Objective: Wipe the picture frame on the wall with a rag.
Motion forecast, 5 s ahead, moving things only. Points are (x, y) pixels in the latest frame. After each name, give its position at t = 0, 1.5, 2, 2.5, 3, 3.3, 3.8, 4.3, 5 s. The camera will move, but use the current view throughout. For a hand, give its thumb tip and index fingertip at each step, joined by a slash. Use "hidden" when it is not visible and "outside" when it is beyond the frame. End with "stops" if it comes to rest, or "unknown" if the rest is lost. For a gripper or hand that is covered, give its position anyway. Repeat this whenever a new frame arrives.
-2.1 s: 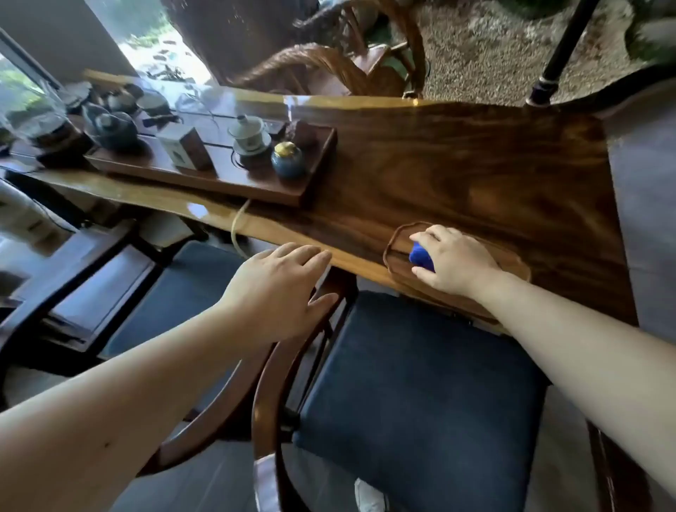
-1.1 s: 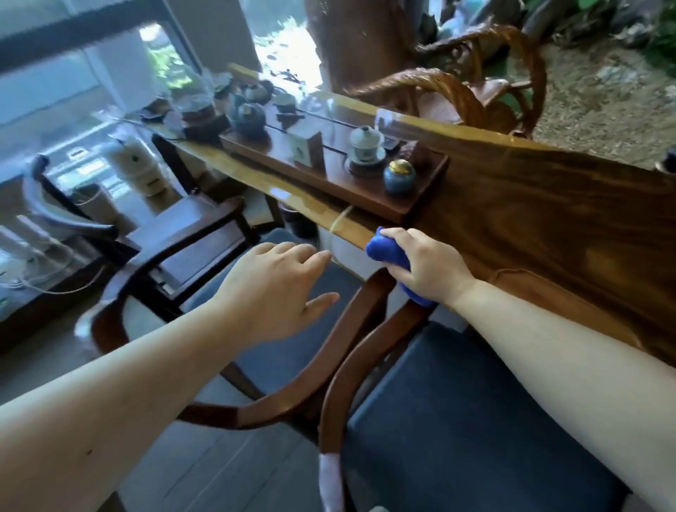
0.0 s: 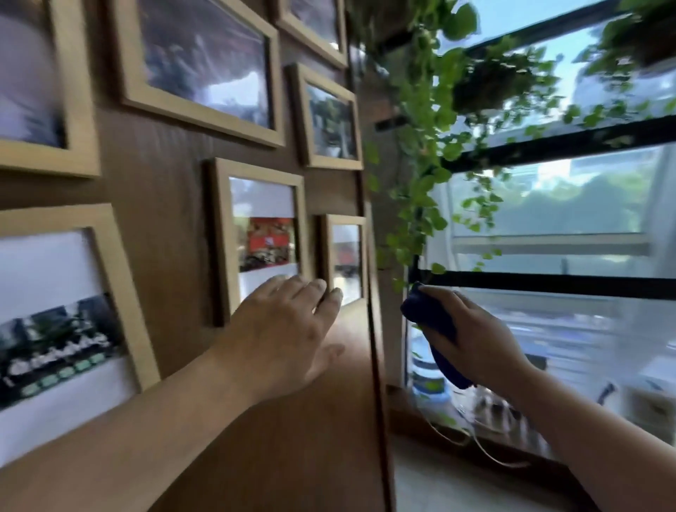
blue rag: (433, 323) (278, 245) (282, 267) (267, 294) (337, 277) (363, 262) (343, 242) (347, 254) (354, 282)
left hand: (340, 351)/(328, 298) (241, 250)/(228, 166) (239, 252)/(228, 166) (240, 251)/(229, 166) (276, 244)/(265, 177) (319, 253)/(315, 201) (335, 249)/(333, 202) (337, 251)/(336, 208) (338, 253)/(335, 209)
right hand: (419, 326)/(418, 287) (279, 250)/(272, 227) (287, 278)/(278, 257) (271, 308)/(259, 286) (331, 279)/(329, 257) (352, 255)/(355, 240) (336, 239)/(338, 224) (341, 257)/(340, 242) (351, 285)/(349, 271)

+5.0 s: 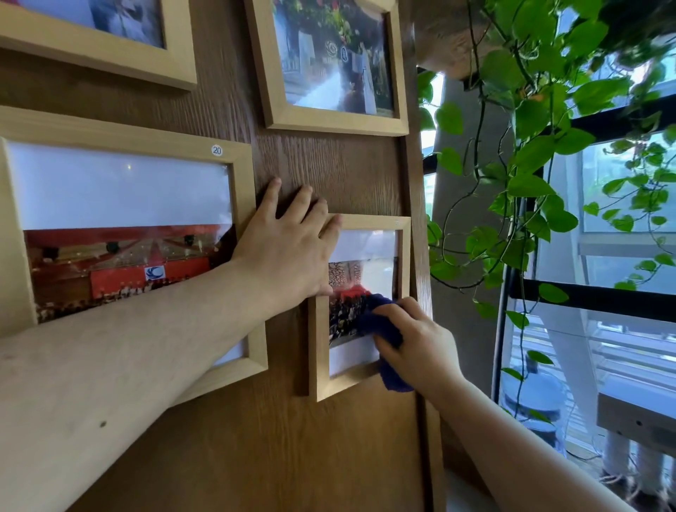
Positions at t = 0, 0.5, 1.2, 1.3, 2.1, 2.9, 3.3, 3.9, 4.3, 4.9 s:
blue rag: (382, 331) (377, 356) (394, 166) (380, 117) (386, 64) (317, 94) (400, 118) outside outside outside
left hand: (341, 286)/(341, 205) (341, 286)/(342, 206) (314, 156)/(294, 64) (303, 111)/(274, 5) (299, 106)/outside (302, 104)/outside (297, 107)/outside outside outside outside
right hand: (376, 335)/(374, 311) (373, 373)/(370, 348) (381, 163)/(386, 130) (364, 100)/(371, 63) (383, 42)/(394, 18) (310, 100)/(297, 64) (391, 115)/(389, 91) outside outside outside

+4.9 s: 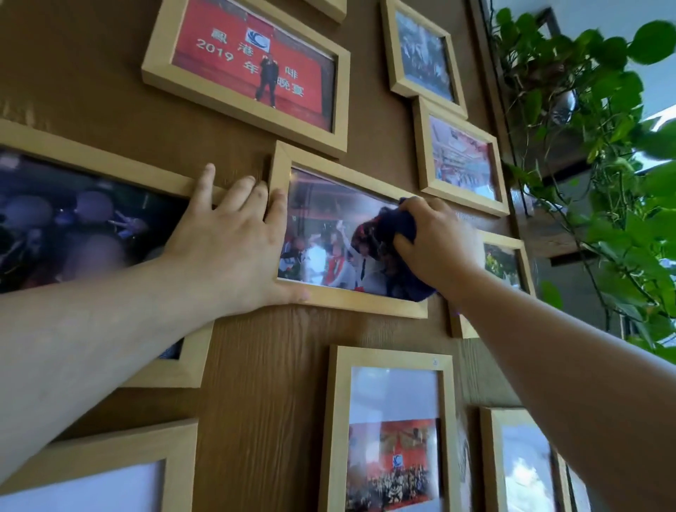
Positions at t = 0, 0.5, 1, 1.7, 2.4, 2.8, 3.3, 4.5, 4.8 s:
blue rag: (398, 245) (400, 272) (353, 278) (341, 351) outside outside outside outside outside
left hand: (317, 291)/(282, 182) (319, 290)/(281, 182) (323, 291)/(281, 183) (217, 429)/(208, 279) outside outside outside outside outside
right hand: (399, 232)/(404, 207) (400, 269)/(398, 243) (350, 284)/(339, 255) (325, 346)/(321, 305) outside/(109, 481) outside outside outside outside

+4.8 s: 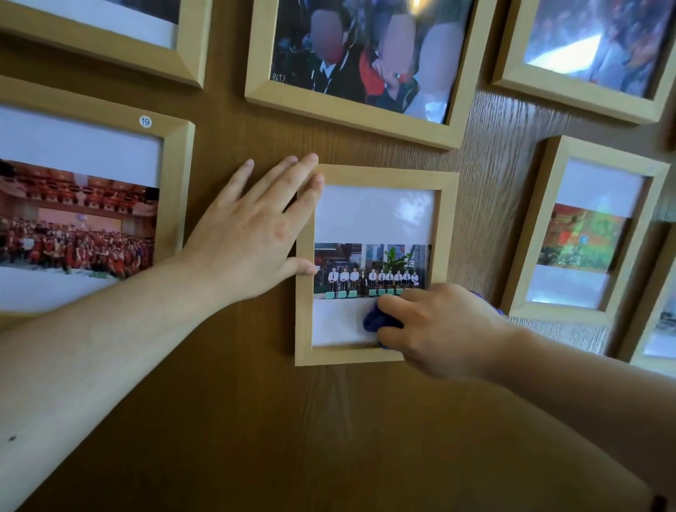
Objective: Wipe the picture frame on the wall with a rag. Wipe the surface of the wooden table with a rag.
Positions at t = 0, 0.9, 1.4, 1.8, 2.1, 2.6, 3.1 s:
blue rag: (383, 318) (652, 320) outside hidden hidden hidden hidden
left hand: (316, 269)/(317, 174) (608, 326)/(601, 268) outside outside unknown
right hand: (405, 339)/(396, 338) (659, 342)/(654, 285) outside unknown

